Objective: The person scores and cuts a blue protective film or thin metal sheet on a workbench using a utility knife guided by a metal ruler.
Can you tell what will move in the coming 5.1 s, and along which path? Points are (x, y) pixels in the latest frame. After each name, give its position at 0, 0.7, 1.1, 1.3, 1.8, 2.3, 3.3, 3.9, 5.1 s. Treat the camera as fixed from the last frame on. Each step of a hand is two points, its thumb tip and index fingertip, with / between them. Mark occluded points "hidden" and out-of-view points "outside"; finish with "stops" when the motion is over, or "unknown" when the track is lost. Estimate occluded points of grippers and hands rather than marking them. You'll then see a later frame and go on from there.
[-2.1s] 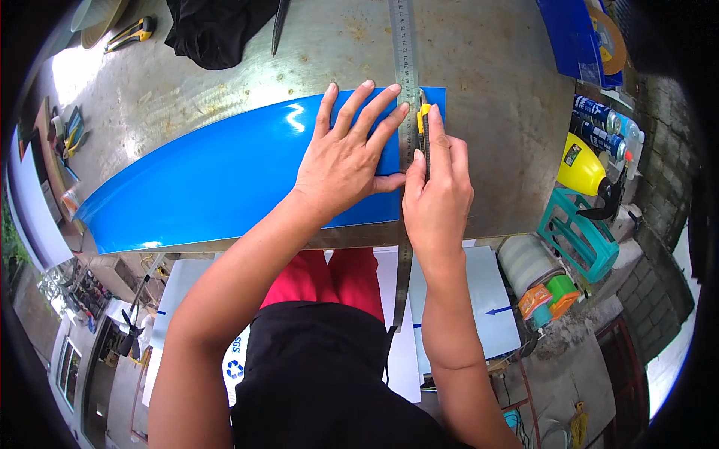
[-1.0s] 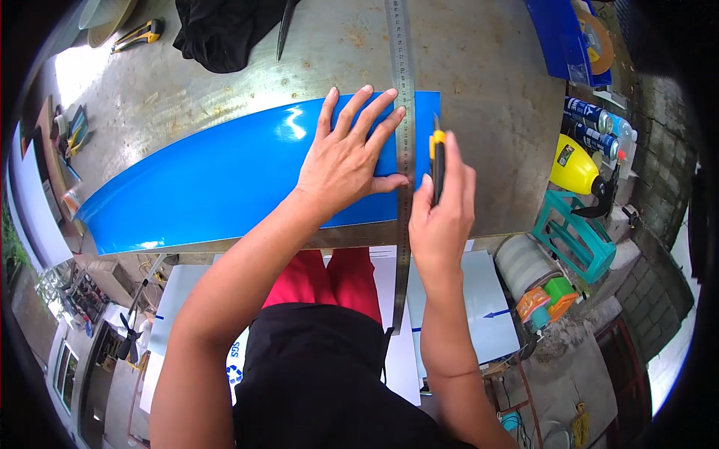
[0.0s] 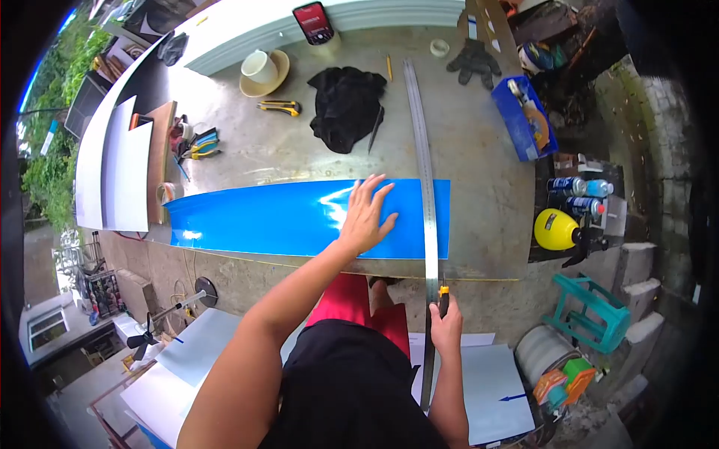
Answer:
glossy blue sheet: (315, 219) (284, 218) (302, 218) (305, 222) (308, 222) (320, 222) (302, 221) (302, 221) (294, 219)
long steel ruler: (429, 213) (438, 193) (431, 175) (426, 193) (411, 233) (428, 178) (446, 176) (358, 249) (235, 226)
yellow and black utility knife: (444, 299) (445, 329) (434, 347) (434, 355) (422, 360) (415, 332) (385, 342) (333, 380) (210, 338)
left hand: (396, 218)/(394, 185) (325, 244)/(313, 204) (354, 242)/(343, 202) (345, 242)/(331, 208) (292, 298)/(281, 278) (282, 241)/(281, 225) (264, 209)/(264, 192) (215, 278)/(212, 266) (192, 204)/(195, 191)
right hand: (433, 305)/(443, 294) (426, 333)/(435, 322) (411, 346)/(421, 336) (412, 354)/(421, 344) (404, 360)/(411, 351) (398, 326)/(406, 324) (367, 334)/(374, 336) (317, 370)/(327, 366) (203, 329)/(210, 328)

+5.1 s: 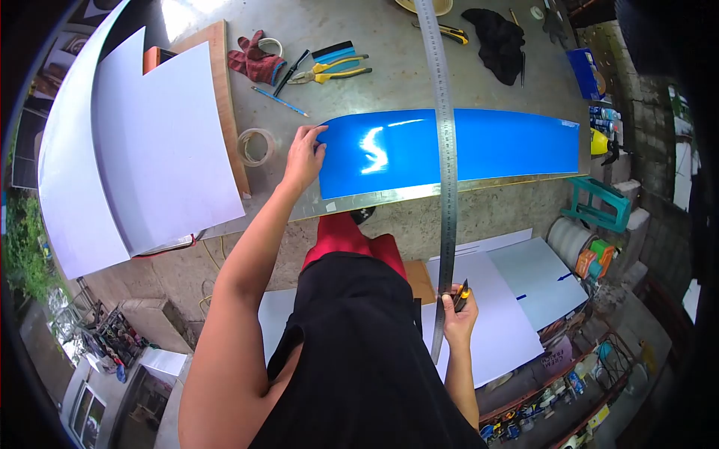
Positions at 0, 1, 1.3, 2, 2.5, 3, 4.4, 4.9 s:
long steel ruler: (448, 157) (392, 169) (394, 162) (388, 160) (387, 160) (388, 160) (389, 149) (386, 150)
yellow and black utility knife: (462, 297) (417, 255) (415, 251) (410, 245) (409, 241) stops
bunch of yellow- and blue-handled pliers: (331, 66) (331, 66) (331, 66) (331, 66) (331, 66) (331, 66) (336, 65) (289, 43)
left hand: (324, 148)/(327, 129) (379, 153)/(378, 126) (381, 152)/(383, 123) (389, 166)/(386, 135) (386, 165)/(386, 135) (385, 160)/(385, 137) (343, 77)/(338, 44) (291, 43)/(270, 22)
right hand: (444, 295)/(447, 288) (404, 252)/(406, 248) (403, 249)/(405, 243) (401, 245)/(404, 232) (400, 242)/(404, 228) stops

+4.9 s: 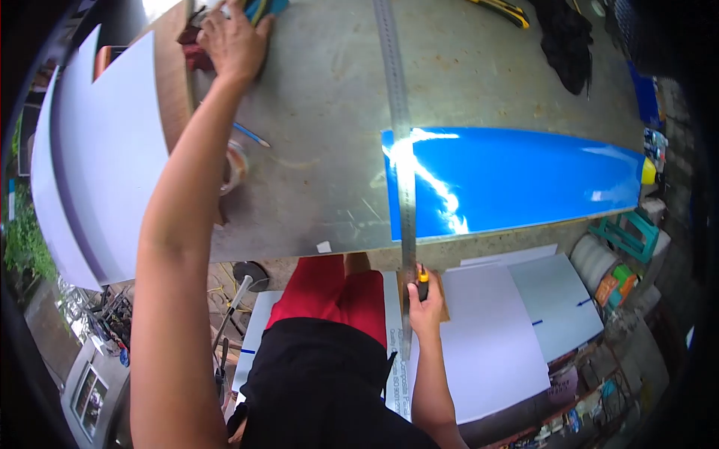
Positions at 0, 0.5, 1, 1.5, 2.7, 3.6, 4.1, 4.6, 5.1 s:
long steel ruler: (404, 163) (403, 179) (403, 179) (403, 179) (403, 182) (403, 180) (401, 174) stops
yellow and black utility knife: (422, 283) (420, 285) (421, 284) (423, 283) (431, 255) (430, 255) (428, 259) stops
bunch of yellow- and blue-handled pliers: (258, 16) (227, 53) stops
left hand: (268, 15)/outside (400, 201)/(409, 145) (400, 198)/(399, 141) (403, 199)/(403, 141) (406, 197)/(396, 144) stops
right hand: (411, 284)/(419, 267) (409, 284)/(416, 267) (409, 284)/(416, 267) (410, 282)/(416, 269) (410, 254)/(412, 254) stops

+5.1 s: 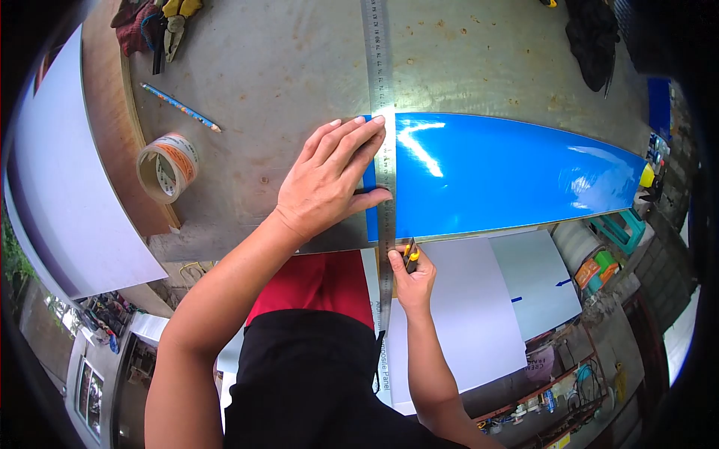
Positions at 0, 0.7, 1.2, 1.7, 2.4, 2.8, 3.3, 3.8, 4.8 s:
long steel ruler: (386, 161) (384, 162) (384, 164) (385, 168) (386, 194) (387, 198) (387, 199) (388, 186) (386, 172)

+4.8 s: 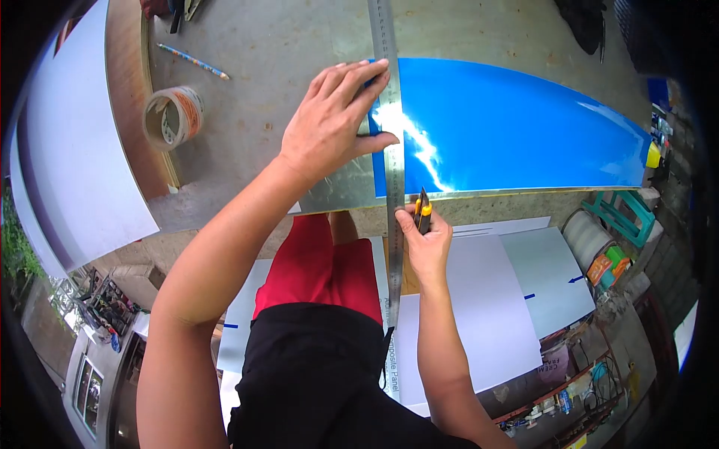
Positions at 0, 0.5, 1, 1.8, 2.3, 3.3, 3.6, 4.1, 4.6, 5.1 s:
long steel ruler: (392, 123) (391, 114) (392, 109) (393, 138) (394, 148) (393, 136) (393, 126) (394, 114) stops
yellow and black utility knife: (424, 212) (424, 216) (424, 214) (424, 211) (426, 207) (429, 210) (442, 199) (436, 141) (428, 118) (409, 96)
left hand: (389, 140)/(388, 74) (392, 143)/(387, 75) (394, 141)/(386, 76) (389, 139)/(386, 74) (388, 138)/(385, 71) (390, 148)/(388, 73) (390, 156)/(389, 72) (396, 152)/(385, 74) (391, 160)/(386, 77) (389, 142)/(384, 78)

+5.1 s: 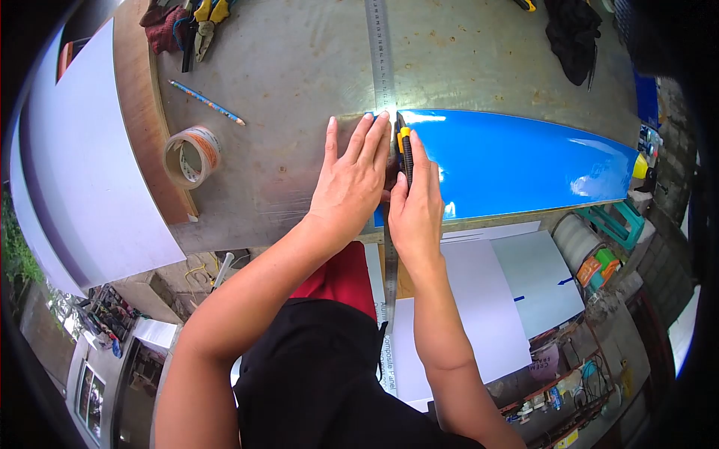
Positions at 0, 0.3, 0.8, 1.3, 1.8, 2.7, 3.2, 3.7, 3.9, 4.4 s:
long steel ruler: (390, 157) (389, 158) (390, 160) (390, 163) (389, 169) (390, 182) (389, 181) (388, 168) stops
yellow and black utility knife: (404, 148) (402, 147) (400, 143) (401, 151) (404, 199) (403, 244) (402, 252) (405, 253) (406, 251) (400, 254)
left hand: (387, 183)/(384, 128) (384, 179)/(383, 127) (376, 176)/(384, 127) (381, 182)/(385, 127) (385, 193)/(386, 126) (387, 186)/(390, 122) (387, 185)/(389, 120) (388, 195)/(381, 124) (386, 196)/(382, 126) (377, 197)/(380, 131)
right hand: (401, 177)/(417, 132) (400, 177)/(415, 132) (396, 178)/(415, 130) (400, 184)/(414, 139) (401, 231)/(417, 189) (399, 272)/(414, 238) (397, 277)/(413, 245) (396, 264)/(410, 252) (395, 262)/(409, 251) (391, 262)/(400, 250)

